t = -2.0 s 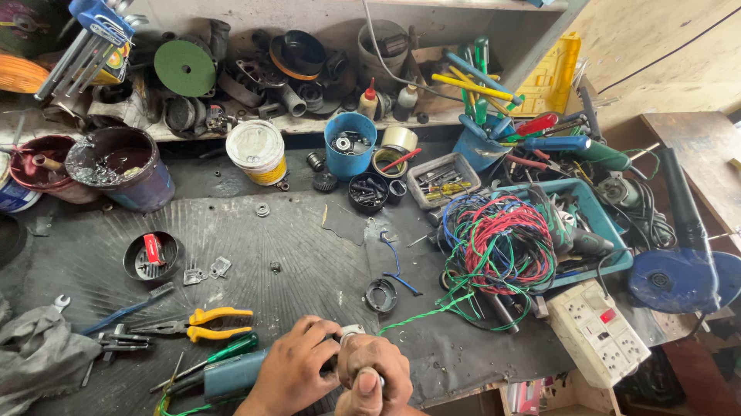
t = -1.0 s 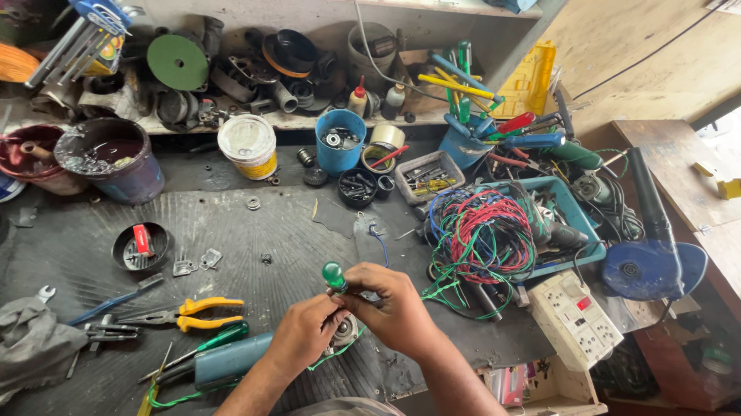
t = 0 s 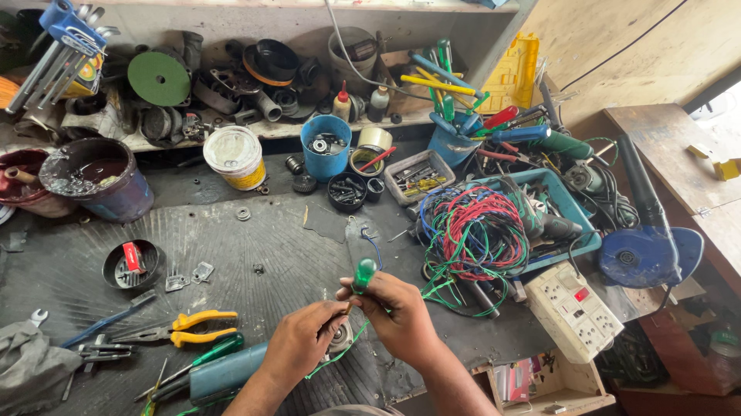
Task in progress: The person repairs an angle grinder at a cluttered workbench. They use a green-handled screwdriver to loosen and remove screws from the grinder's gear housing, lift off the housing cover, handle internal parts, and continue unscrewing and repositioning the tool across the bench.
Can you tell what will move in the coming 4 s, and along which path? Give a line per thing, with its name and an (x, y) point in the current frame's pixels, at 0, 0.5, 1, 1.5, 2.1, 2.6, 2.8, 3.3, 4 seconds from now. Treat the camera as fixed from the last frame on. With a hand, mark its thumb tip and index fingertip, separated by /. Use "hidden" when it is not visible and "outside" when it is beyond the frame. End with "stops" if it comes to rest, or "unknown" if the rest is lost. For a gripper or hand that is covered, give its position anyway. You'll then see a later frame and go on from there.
green-handled screwdriver with yellow shaft: (359, 289) (373, 318) (373, 319) (368, 325) (368, 329) (364, 337) (368, 339) (369, 337) (352, 354)
left hand: (344, 319)/(343, 305) (339, 318)/(341, 307) (349, 338)/(354, 324) (354, 345)/(354, 334) (353, 344)/(350, 334) (351, 349)/(353, 337) (338, 350)/(343, 340) (353, 351)/(349, 338) (338, 352)/(352, 329)
right hand: (357, 298)/(346, 282) (368, 326)/(361, 309) (368, 327)/(364, 311) (362, 334)/(358, 319) (363, 337)/(360, 326) (412, 366)/(361, 322) (405, 340)/(404, 357) (402, 332)/(392, 350) (374, 328)/(369, 336)

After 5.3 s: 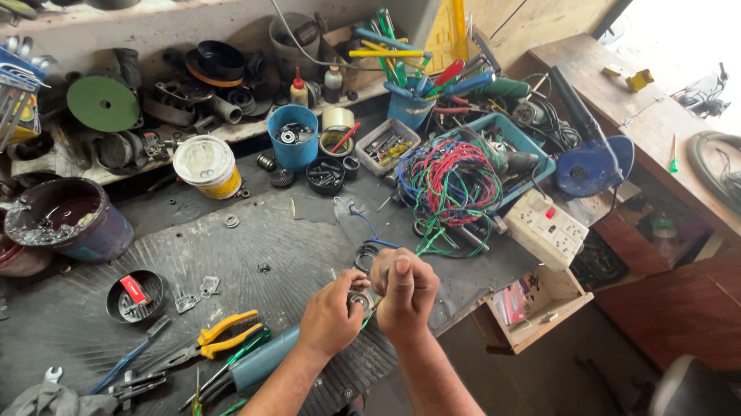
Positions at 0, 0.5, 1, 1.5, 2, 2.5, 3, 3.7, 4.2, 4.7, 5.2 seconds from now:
blue angle grinder: (284, 347) (285, 351) (292, 342) (296, 342) (291, 343) (303, 338) (303, 338) (310, 331) (291, 340) (297, 337) (298, 337)
green-handled screwdriver with yellow shaft: (391, 285) (387, 313) (396, 276) (420, 263) (446, 267) (388, 255) (354, 281) stops
green-handled screwdriver with steel shaft: (229, 363) (229, 363) (229, 363) (229, 363) (229, 363) (229, 363) (229, 363) (276, 311) (342, 259) (360, 260) (382, 262)
yellow-handled pliers: (205, 343) (205, 343) (205, 343) (205, 343) (205, 343) (205, 343) (205, 343) (208, 317) stops
left hand: (355, 299)/(359, 276) (360, 299)/(359, 280) (356, 297)/(354, 273) (357, 300)/(362, 275) (356, 290)/(360, 281) (242, 316)/(235, 304) (229, 362)/(226, 349) (285, 323)/(277, 306) (343, 276)/(319, 245) (356, 278)/(337, 250) (373, 278)/(367, 252)
right hand: (405, 262)/(392, 286) (384, 277)/(383, 300) (399, 261)/(377, 293) (424, 268)/(388, 268) (443, 282)/(418, 285) (405, 287)/(395, 258) (379, 299)/(373, 283) (372, 291)/(367, 285) stops

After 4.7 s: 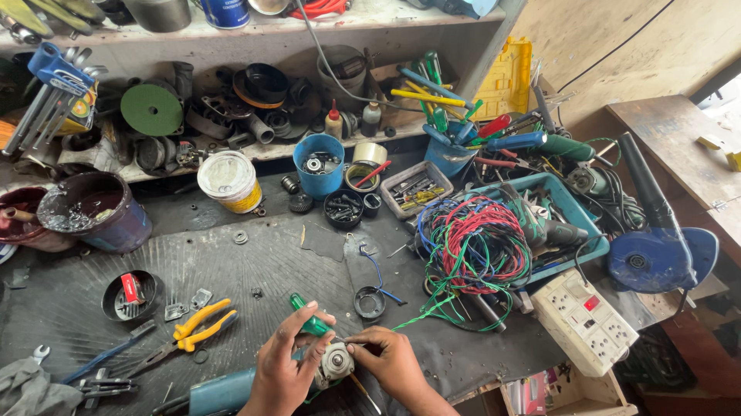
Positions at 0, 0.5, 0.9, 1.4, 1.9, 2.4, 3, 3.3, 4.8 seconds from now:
blue angle grinder: (252, 387) (253, 387) (253, 389) (258, 384) (334, 364) (346, 367) (248, 399) (248, 399) (249, 389)
green-handled screwdriver with steel shaft: (321, 330) (338, 344) (333, 339) (340, 340) (348, 342) (355, 346) (342, 350) (338, 355) (350, 351)
left hand: (328, 339)/(311, 304) (344, 345)/(339, 318) (346, 337)/(339, 312) (350, 342)/(359, 321) (336, 342)/(353, 321) (345, 344)/(358, 322) (346, 342)/(366, 317) (350, 347)/(362, 326) (319, 384)/(311, 328)
right hand: (351, 350)/(349, 341) (350, 349)/(351, 342) (351, 352)/(351, 342) (352, 350)/(354, 341) (355, 351)/(355, 330) (345, 342)/(345, 323) (348, 352)/(347, 328) (347, 358)/(348, 333) (356, 353)/(362, 323)

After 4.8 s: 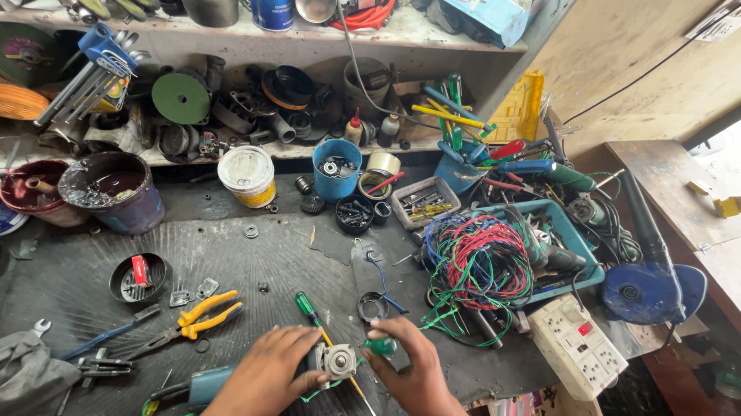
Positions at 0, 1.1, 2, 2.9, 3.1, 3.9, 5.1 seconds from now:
blue angle grinder: (261, 378) (249, 403) (256, 399) (253, 413) (247, 412) (247, 409) (263, 403)
green-handled screwdriver with steel shaft: (376, 346) outside outside outside outside outside (420, 342)
left hand: (325, 381)/(321, 325) outside/(345, 362) outside/(350, 371) outside/(348, 373) (324, 415)/(344, 371) (304, 408)/(310, 353) outside/(210, 396)
right hand: (367, 353)/(376, 323) outside outside outside outside outside (366, 398)/(368, 374)

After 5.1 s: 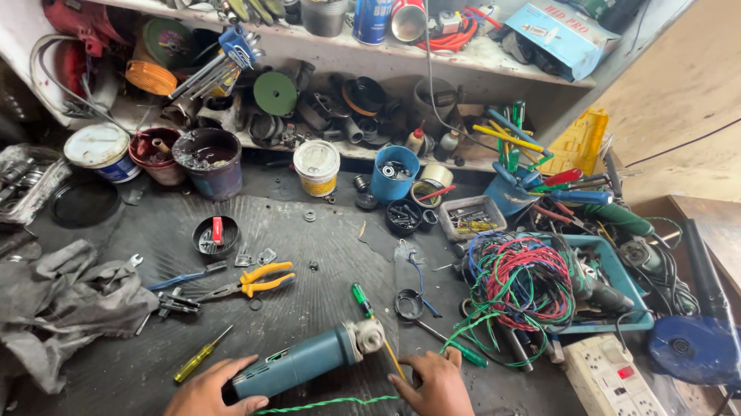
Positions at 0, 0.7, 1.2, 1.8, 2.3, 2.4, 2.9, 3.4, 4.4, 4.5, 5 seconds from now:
blue angle grinder: (303, 361) (313, 360) (319, 359) (324, 355) stops
small thin black ring: (255, 304) (255, 304) (255, 304) (260, 308) (298, 329) (297, 336) (331, 358) (334, 364) (340, 379) (346, 366) (318, 300)
left hand: (267, 401)/(258, 347) (257, 393)/(253, 335) (263, 382)/(255, 330) (276, 309)/(278, 313) (284, 321)/(295, 338) (284, 324)/(295, 341) (329, 355)/(329, 342) (336, 354)/(331, 348) (350, 366)/(361, 363) (340, 352)/(358, 353) (311, 303)/(296, 301)
right hand: (394, 381)/(399, 360) (400, 379)/(409, 347) (403, 375)/(409, 358) (401, 378)/(405, 357) (405, 377)/(410, 356) (404, 377)/(408, 356) (402, 373)/(407, 354) (398, 373)/(403, 352) (392, 382)/(395, 351) (392, 382)/(395, 351) (390, 370)/(393, 338)

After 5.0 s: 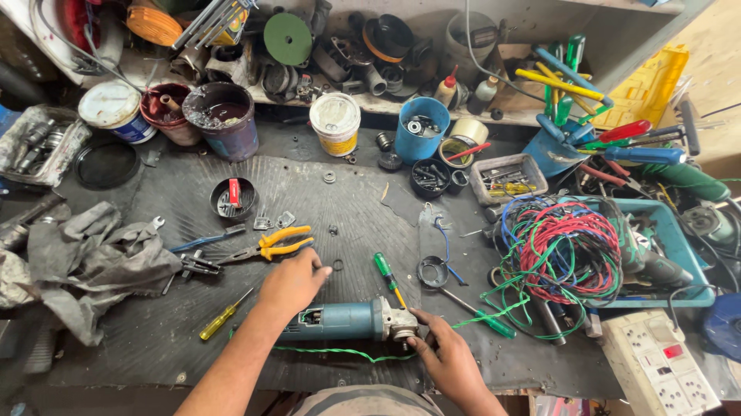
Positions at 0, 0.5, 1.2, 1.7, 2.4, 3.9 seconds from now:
blue angle grinder: (340, 321) (322, 315) (315, 311) (315, 311) (316, 315) (328, 320)
green-handled screwdriver with yellow shaft: (402, 300) (402, 300) (400, 311) (524, 309) (459, 405) (498, 335)
left hand: (329, 270)/(314, 267) (349, 351)/(358, 300) (331, 381)/(342, 361) (307, 365)/(320, 351) (368, 362)/(369, 293) (388, 366)/(391, 308)
right hand: (410, 341)/(414, 309) (398, 320)/(402, 325) (382, 276)/(396, 257) (549, 348)/(564, 342) outside/(458, 414) (497, 340)/(505, 313)

